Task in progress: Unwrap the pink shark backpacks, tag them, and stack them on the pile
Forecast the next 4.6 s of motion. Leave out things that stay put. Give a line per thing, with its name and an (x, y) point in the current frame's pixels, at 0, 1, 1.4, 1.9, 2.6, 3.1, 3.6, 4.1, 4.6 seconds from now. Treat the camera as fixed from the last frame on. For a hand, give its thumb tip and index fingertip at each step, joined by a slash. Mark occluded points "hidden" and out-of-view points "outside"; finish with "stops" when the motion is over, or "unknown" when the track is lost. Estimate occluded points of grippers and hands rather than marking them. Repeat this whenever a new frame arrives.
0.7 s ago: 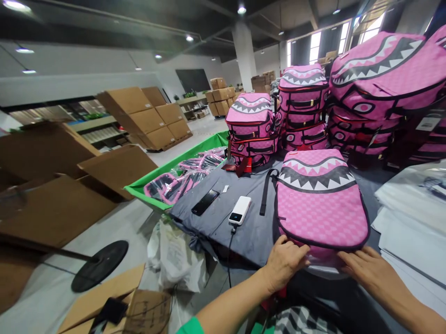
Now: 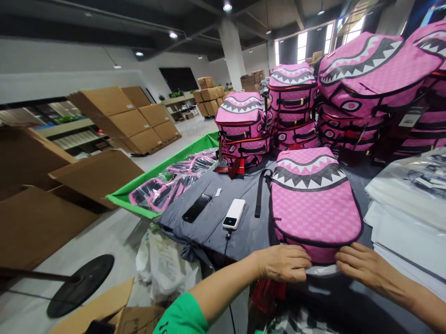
pink shark backpack: (314, 206) (313, 206) (314, 204) (314, 202) (314, 201) (317, 200) (320, 198) (320, 200) (311, 200)
translucent handle wrap: (323, 270) (318, 273) (339, 271) (343, 269) (325, 262) (327, 258) (346, 257) (358, 261) (354, 259)
left hand: (303, 272)/(301, 275) (296, 279)/(297, 276) (322, 272)/(317, 267) (342, 283)/(330, 292) (310, 258)/(312, 256) (303, 248)/(307, 247) (360, 272)/(345, 264) (347, 276)/(338, 278) (334, 268)/(336, 268)
right hand: (346, 265)/(339, 268) (353, 268)/(346, 278) (363, 279)/(360, 276) (357, 259)/(346, 266) (329, 263)/(333, 260) (341, 262)/(343, 263) (343, 254)/(343, 261) outside outside

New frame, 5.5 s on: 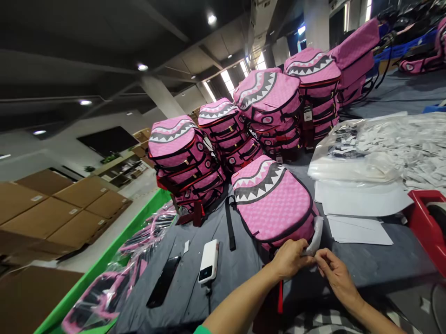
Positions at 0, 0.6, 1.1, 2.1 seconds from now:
left hand: (314, 263)/(307, 258) (317, 257)/(309, 258) (313, 250)/(316, 251) (297, 256)/(309, 247)
right hand: (315, 255)/(316, 265) (315, 256)/(314, 261) (306, 250)/(310, 247) (337, 250)/(324, 243)

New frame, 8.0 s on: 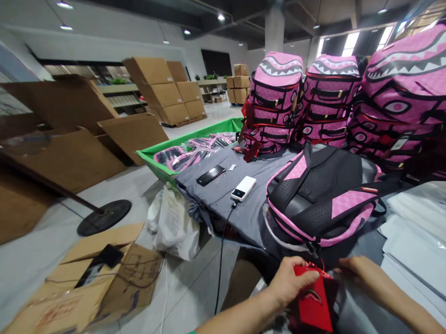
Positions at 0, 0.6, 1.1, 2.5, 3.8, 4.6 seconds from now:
red hang tag: (313, 297) (330, 297) (331, 295) (313, 282) hidden (320, 283)
thin translucent tag sleeve: (348, 297) (318, 285) (317, 272) (312, 259) (316, 266) (323, 267)
left hand: (322, 274)/(314, 276) (322, 276)/(316, 273) (292, 261)/(295, 260) (312, 252)/(307, 250) (324, 250)/(325, 252) (326, 257)/(327, 251)
right hand: (330, 265)/(339, 274) (321, 255)/(321, 254) (322, 254)/(322, 257) (321, 264)/(314, 254) (320, 260)/(318, 252) (322, 251)/(323, 257)

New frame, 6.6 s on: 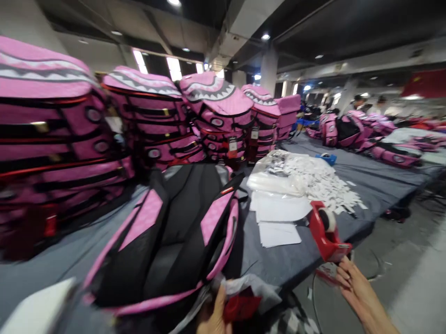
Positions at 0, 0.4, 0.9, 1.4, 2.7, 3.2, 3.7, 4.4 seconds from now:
pink shark backpack: (171, 237) (171, 237) (171, 237) (171, 237) hidden (213, 225) (208, 218) (198, 205)
right hand: (343, 258)/(346, 271) (227, 287)/(241, 286) (229, 269)/(230, 273) (223, 279)/(224, 280) unknown

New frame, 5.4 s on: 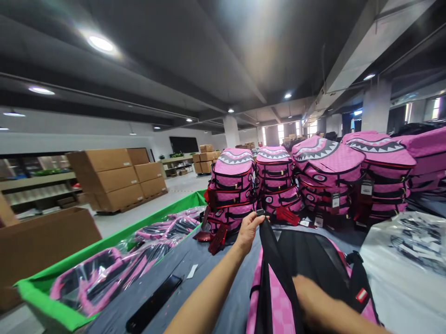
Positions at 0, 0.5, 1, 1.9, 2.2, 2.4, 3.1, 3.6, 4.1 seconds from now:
pink shark backpack: (310, 288) (313, 289) (300, 279) (305, 289) (307, 290) (309, 290) (300, 277) (302, 294) (317, 328)
left hand: (264, 215)/(266, 217) (284, 237)/(287, 225) (336, 260)/(338, 258) (350, 268)/(348, 241) (373, 251)/(377, 237) (337, 247)/(340, 255) (281, 245)/(275, 246) (287, 257)/(281, 240) (293, 262)/(283, 254)

